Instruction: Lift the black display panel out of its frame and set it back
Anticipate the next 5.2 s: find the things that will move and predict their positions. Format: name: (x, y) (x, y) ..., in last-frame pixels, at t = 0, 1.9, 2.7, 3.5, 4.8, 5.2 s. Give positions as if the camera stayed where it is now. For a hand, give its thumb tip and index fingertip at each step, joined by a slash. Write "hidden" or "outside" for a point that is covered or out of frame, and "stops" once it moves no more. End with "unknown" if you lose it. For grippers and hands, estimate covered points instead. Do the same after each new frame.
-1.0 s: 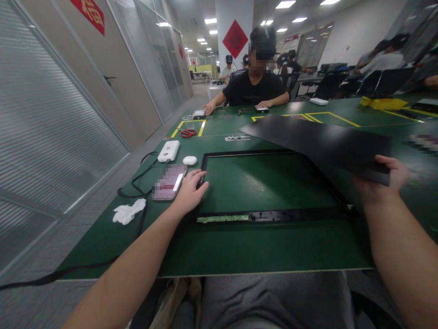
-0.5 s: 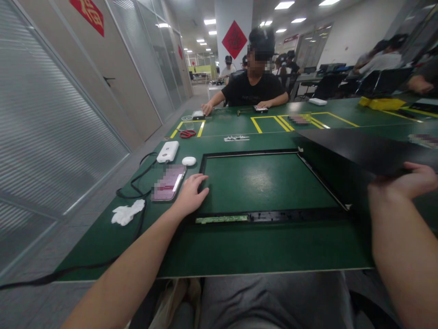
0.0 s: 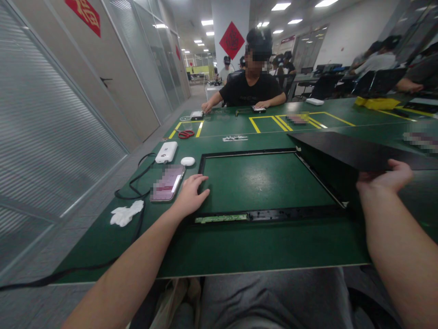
black display panel: (361, 151) hidden (263, 149) (246, 164) (253, 171) (255, 172)
left hand: (207, 190)/(208, 179) (204, 181)/(203, 172) (201, 174)/(192, 163) (195, 175)/(190, 159) (207, 183)/(196, 167) (208, 184)/(198, 169)

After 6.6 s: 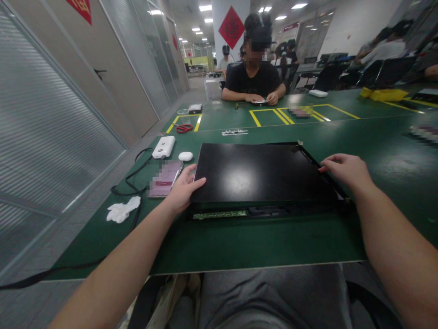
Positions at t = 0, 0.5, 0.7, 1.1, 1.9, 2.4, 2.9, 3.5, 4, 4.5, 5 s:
left hand: (208, 181)/(201, 166) (208, 180)/(201, 165) (208, 181)/(201, 166) (209, 181)/(201, 166) (209, 182)/(202, 166) (209, 181)/(204, 165) (207, 186)/(203, 174) (208, 189)/(204, 177) (207, 189)/(202, 176) (207, 189)/(202, 172) (212, 191)/(209, 175)
right hand: (325, 165)/(322, 167) (324, 165)/(322, 167) (325, 165)/(323, 167) (327, 163)/(325, 166) (327, 175)/(316, 171) (322, 173)/(317, 172) (323, 175)/(317, 171) (323, 175)/(315, 170) stops

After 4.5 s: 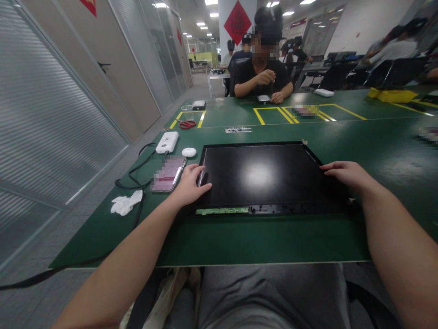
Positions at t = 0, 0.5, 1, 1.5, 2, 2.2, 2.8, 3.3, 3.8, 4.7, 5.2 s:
black display panel: (261, 171) (260, 171) (260, 171) (260, 172) (261, 171) (261, 172) (261, 170) (258, 167) (257, 167) (260, 170) (263, 162)
left hand: (210, 185)/(205, 169) (215, 187)/(212, 172) (201, 177)/(203, 171) (199, 178)/(205, 173) (199, 179)/(205, 172) (199, 179)/(204, 170) (199, 175)/(202, 158) (200, 172)/(196, 161) (205, 171)/(206, 162) (215, 182)/(208, 172) (216, 178)/(207, 161)
right hand: (325, 173)/(320, 170) (324, 173)/(319, 171) (318, 173)/(320, 172) (324, 173)/(319, 171) (324, 174)/(320, 172) (324, 174)/(320, 171) (321, 173)/(318, 167) (321, 173)/(317, 168) (321, 173)/(317, 168) (321, 172)/(317, 166) (320, 163)/(321, 161)

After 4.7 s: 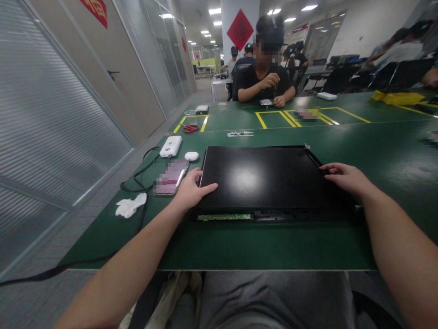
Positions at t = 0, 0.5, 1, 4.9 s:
black display panel: (262, 174) (265, 166) (270, 159) (330, 142)
left hand: (217, 185)/(210, 176) (218, 182)/(209, 165) (209, 174)/(203, 165) (217, 183)/(217, 171)
right hand: (325, 176)/(320, 170) (323, 167)/(324, 165) (341, 157)/(329, 149) (383, 160)/(388, 154)

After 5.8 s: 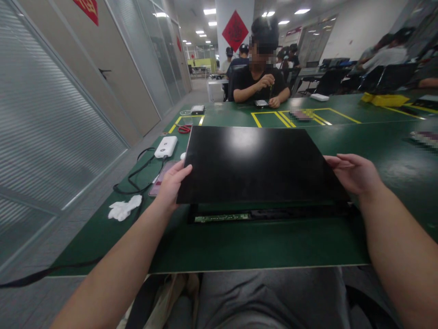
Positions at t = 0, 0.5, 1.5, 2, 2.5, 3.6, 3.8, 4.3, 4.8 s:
black display panel: (253, 161) (254, 168) (256, 172) stops
left hand: (197, 167)/(198, 157) (201, 171)/(202, 162) (206, 177)/(208, 170) (209, 178)/(205, 168) (210, 176)/(203, 168) (206, 176)/(203, 169) stops
right hand: (335, 158)/(320, 158) (331, 160)/(325, 157) (327, 161)/(324, 162) (325, 163)/(324, 164) unknown

